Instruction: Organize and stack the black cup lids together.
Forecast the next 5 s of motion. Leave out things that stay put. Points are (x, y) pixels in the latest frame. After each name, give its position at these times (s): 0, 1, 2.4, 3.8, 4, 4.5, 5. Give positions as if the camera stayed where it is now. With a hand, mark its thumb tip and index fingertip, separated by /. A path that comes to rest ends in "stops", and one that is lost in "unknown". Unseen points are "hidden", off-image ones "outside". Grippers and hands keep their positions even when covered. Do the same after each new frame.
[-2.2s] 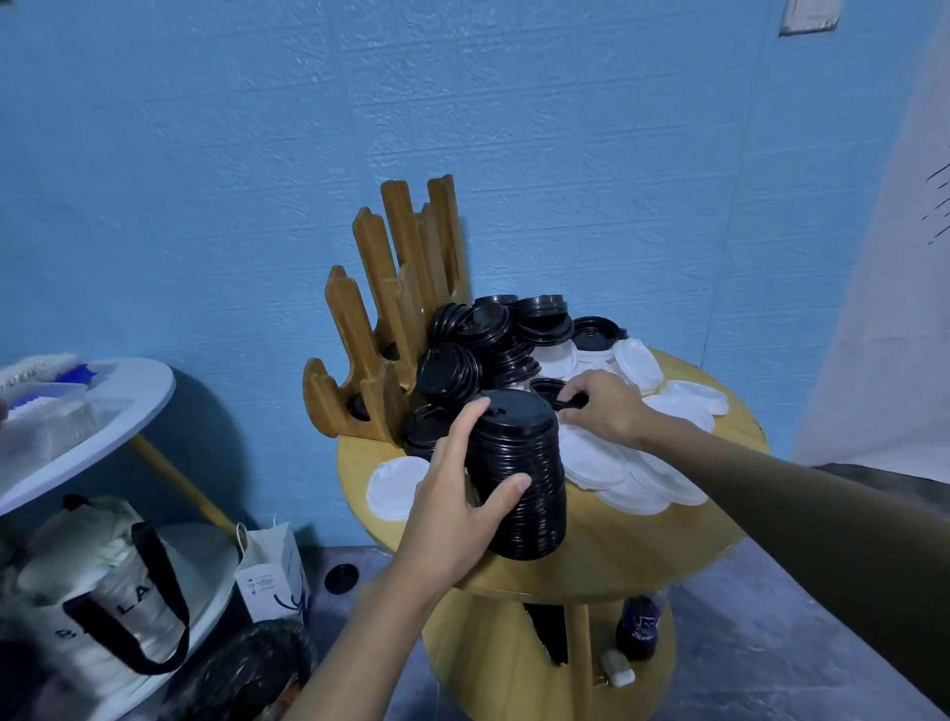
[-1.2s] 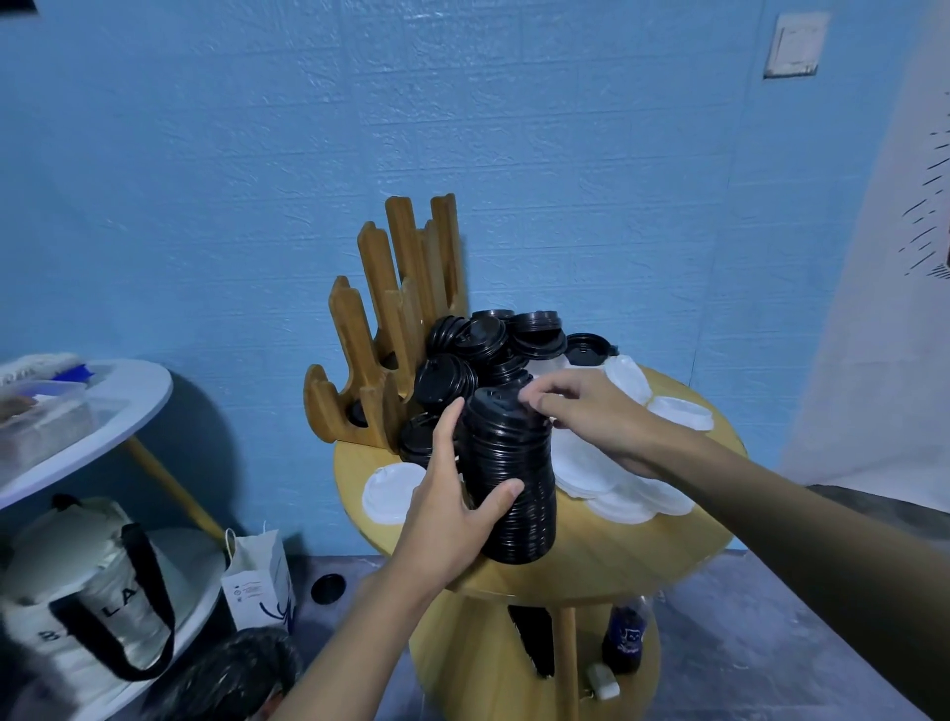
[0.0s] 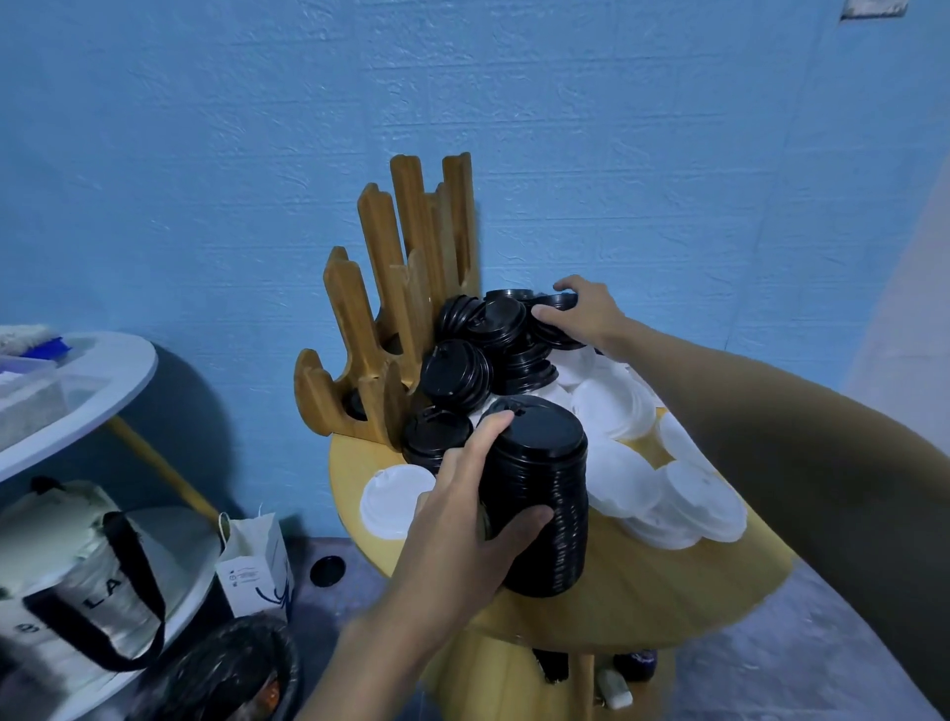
tall stack of black lids: (536, 497) (536, 497) (536, 497) (540, 496) (541, 491) (517, 493) (305, 414)
black cup lid: (554, 303) (594, 384) (541, 414) hidden hidden hidden hidden
black cup lid: (558, 332) (558, 332) (575, 346) (576, 335) stops
left hand: (545, 504)/(510, 410) (552, 507)/(509, 406) (549, 506)/(500, 399) (578, 565)/(489, 450) (595, 590)/(494, 462) (560, 599)/(454, 464) (330, 510)/(251, 393)
right hand: (528, 312)/(548, 294) (583, 376)/(594, 368) (558, 359)/(582, 328) (529, 496)/(510, 412) (529, 508)/(514, 407) (502, 517)/(488, 406) (278, 430)/(285, 332)

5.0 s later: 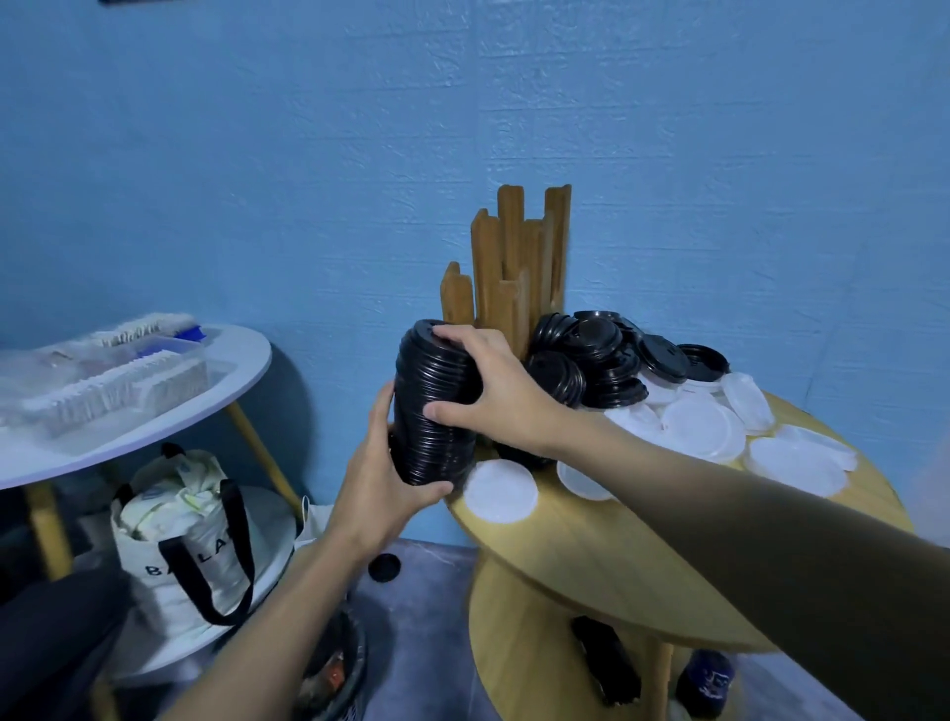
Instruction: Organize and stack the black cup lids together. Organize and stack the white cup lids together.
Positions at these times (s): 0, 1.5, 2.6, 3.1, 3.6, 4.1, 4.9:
tall stack of black lids: (435, 403) (495, 441) stops
white cup lid: (499, 491) (499, 491) (588, 519) (589, 522) (577, 511) (567, 515) (567, 515)
black cup lid: hidden hidden (592, 338) (635, 346) (683, 549) (672, 582) (672, 582)
left hand: (450, 488)/(400, 379) (501, 523)/(444, 426) (596, 542)/(603, 526) (613, 547)/(602, 505) (665, 562)/(646, 507) (676, 596)/(648, 546) (679, 592)/(648, 538)
right hand: (426, 410)/(434, 330) (492, 419)/(501, 357) (580, 352)/(596, 332) (617, 362)/(648, 326) (684, 579)/(678, 509) (664, 426)/(664, 404) (614, 398)/(636, 372)

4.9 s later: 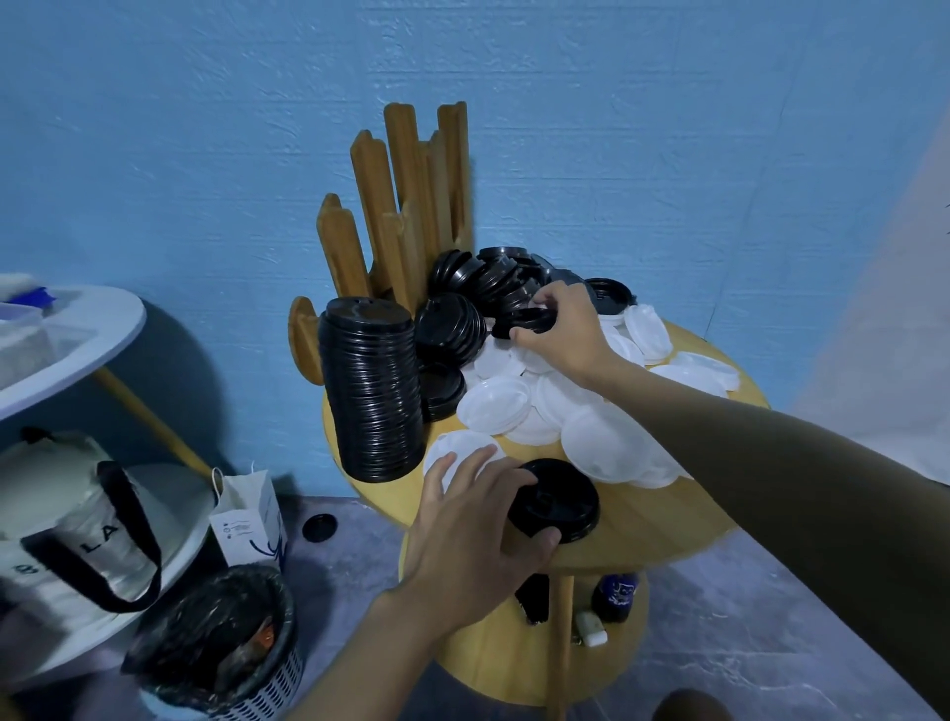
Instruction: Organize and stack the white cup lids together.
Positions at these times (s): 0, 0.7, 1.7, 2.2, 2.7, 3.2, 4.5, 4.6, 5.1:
white cup lid: (462, 459) (462, 459) (462, 459) (462, 459) (461, 459) (521, 375) hidden hidden hidden
black cup lid: (524, 320) (564, 513) (548, 511) stops
white cup lid: hidden (611, 459) (603, 410) (468, 452) (461, 459) (520, 372) hidden hidden hidden
left hand: (558, 524)/(536, 474) (562, 551)/(493, 449) (552, 549)/(526, 489) (547, 550)/(524, 494) (543, 553)/(527, 494) (551, 543)/(519, 487) (520, 507)/(497, 464) (522, 507)/(498, 463) (523, 505)/(500, 457)
right hand: (509, 337)/(532, 308) (558, 556)/(569, 519) (622, 426)/(613, 419) (446, 465)/(440, 436) (435, 479)/(453, 444) (503, 385)/(515, 353) (426, 418)/(449, 397) (427, 415)/(456, 398) (436, 397)/(468, 377)

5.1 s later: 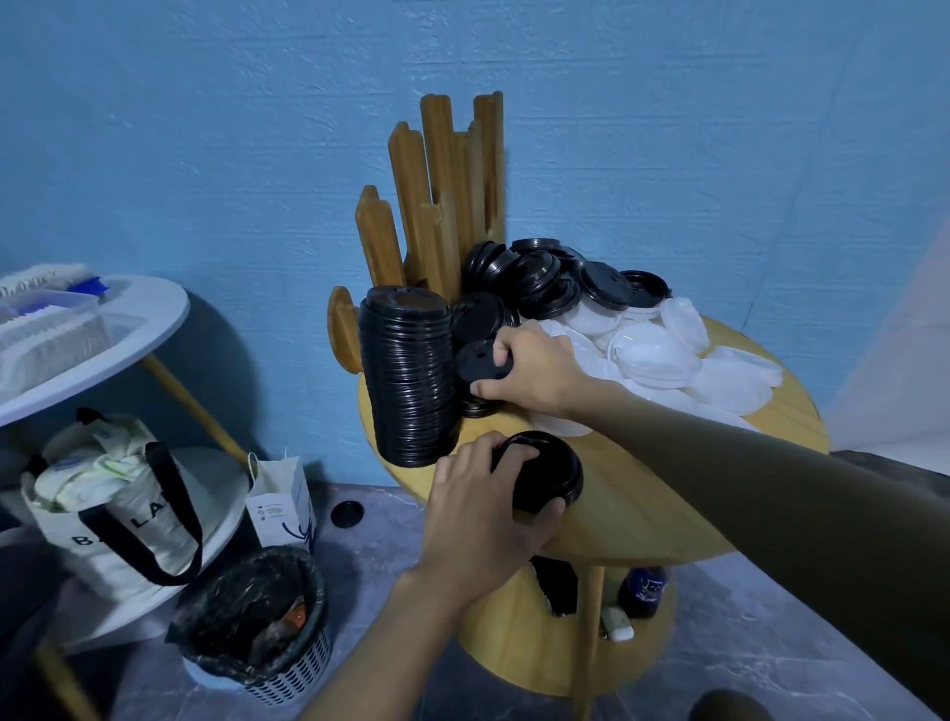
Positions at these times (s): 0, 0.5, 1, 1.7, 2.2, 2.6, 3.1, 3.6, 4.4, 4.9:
black cup lid: (484, 361) (547, 458) (533, 471) (521, 470) (521, 470) hidden hidden hidden hidden hidden
few nested black lids: (478, 401) (478, 401) (478, 401) (476, 387) (506, 380) (517, 474) (524, 471) (524, 464) (524, 464) hidden
few nested black lids: (479, 320) (479, 320) (479, 320) (479, 320) (479, 320) (479, 320) (479, 320) (475, 330) (515, 331) (538, 437)
left hand: (559, 495)/(535, 447) (562, 502)/(485, 410) (552, 500)/(523, 432) (535, 501)/(505, 435) (536, 501)/(478, 427) (539, 505)/(466, 422) (537, 494)/(502, 439) (535, 495)/(497, 436) (537, 494)/(499, 436) (539, 494)/(476, 424)
right hand: (470, 386)/(503, 367) (545, 481)/(544, 456) (528, 485)/(519, 473) (463, 403)/(477, 374) (499, 401)/(514, 363) (521, 492)/(515, 483) (509, 441)/(511, 443) (472, 348)/(462, 314) (517, 358)/(527, 330) (542, 466)/(550, 439)

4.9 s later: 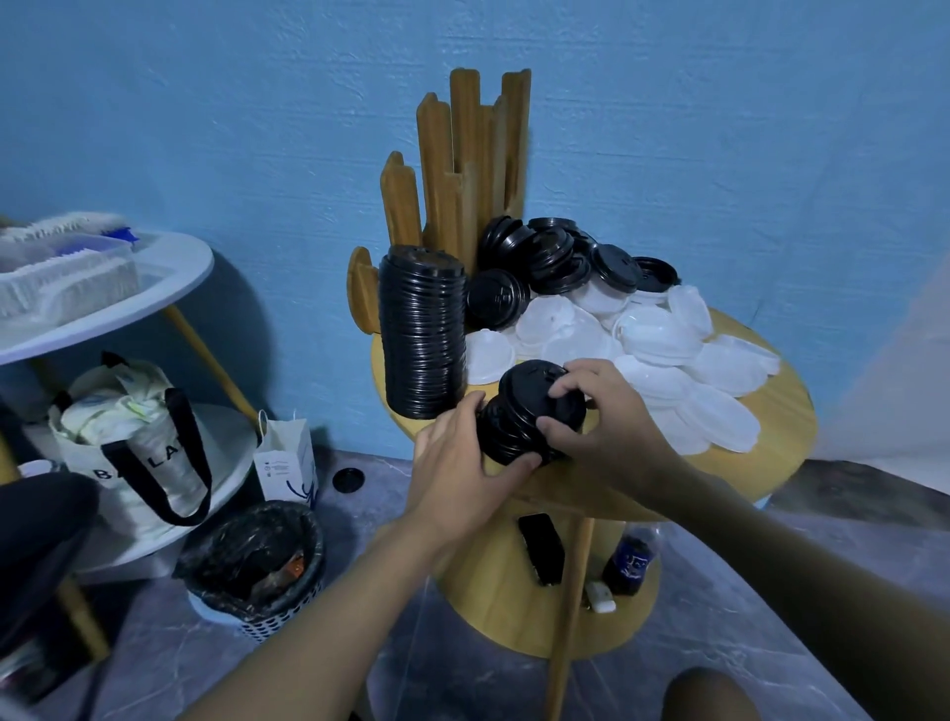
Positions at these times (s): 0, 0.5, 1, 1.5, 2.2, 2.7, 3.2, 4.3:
few nested black lids: (539, 398) (532, 402) (534, 404) (523, 416) (528, 409) (528, 409) (528, 409) hidden
black cup lid: (546, 250) (546, 250) (546, 250) (546, 250) (546, 250) (541, 253) (575, 257) (531, 402)
left hand: (535, 449)/(481, 383) (534, 450)/(480, 370) (536, 451)/(501, 396) (539, 450)/(499, 385) (544, 436)/(515, 392) (541, 437)/(512, 396) (544, 436)/(515, 392) (545, 436)/(514, 384)
right hand: (541, 424)/(550, 400) (541, 409)/(550, 391) (542, 414)/(542, 398) (530, 426)/(515, 407) (529, 301)/(540, 276) (527, 273)/(552, 253) (558, 275)/(584, 253) (516, 397)/(522, 403)

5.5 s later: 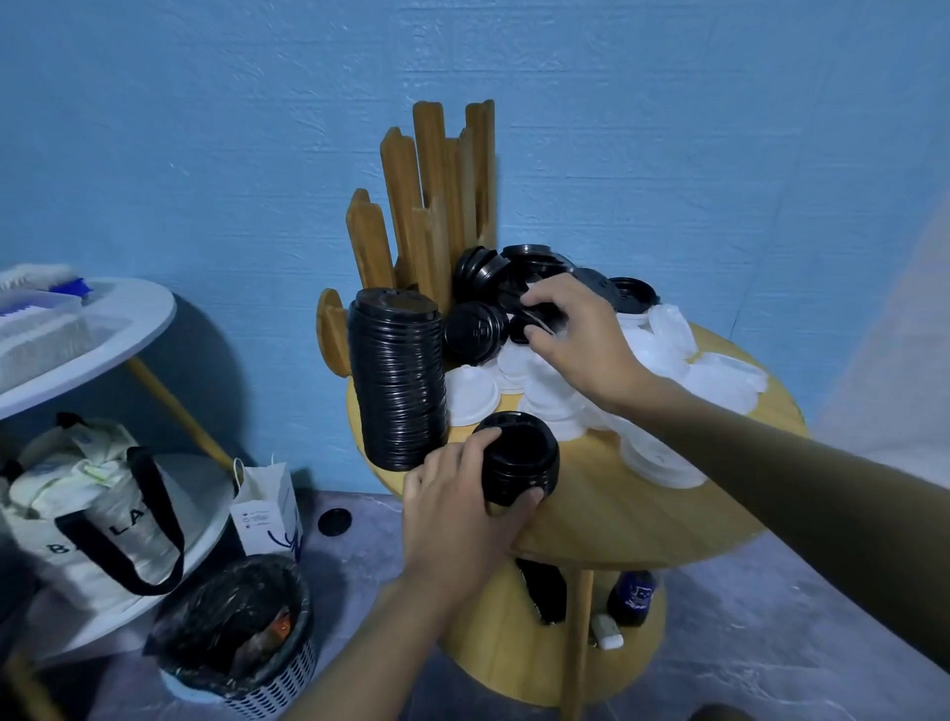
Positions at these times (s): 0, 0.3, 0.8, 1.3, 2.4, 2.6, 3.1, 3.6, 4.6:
black cup lid: (536, 312) (542, 386) (514, 440) (518, 440) (518, 440) hidden hidden hidden hidden
black cup lid: (546, 322) (546, 322) (546, 322) (546, 322) (540, 376) (531, 423) (516, 442) stops
black cup lid: (472, 332) (472, 332) (472, 332) (472, 332) (472, 332) (472, 332) (472, 332) (474, 332) (527, 337)
left hand: (536, 483)/(498, 427) (535, 481)/(494, 422) (535, 484)/(472, 421) (538, 484)/(499, 424) (536, 481)/(477, 405) (537, 480)/(455, 402) (537, 483)/(499, 417) stops
right hand: (529, 329)/(521, 304) (562, 375)/(561, 358) (522, 454)/(523, 430) (528, 386)/(536, 364) (536, 393)/(554, 371) (528, 443)/(539, 421) (508, 461)/(506, 437) (481, 329)/(493, 307) (558, 329)/(553, 312)

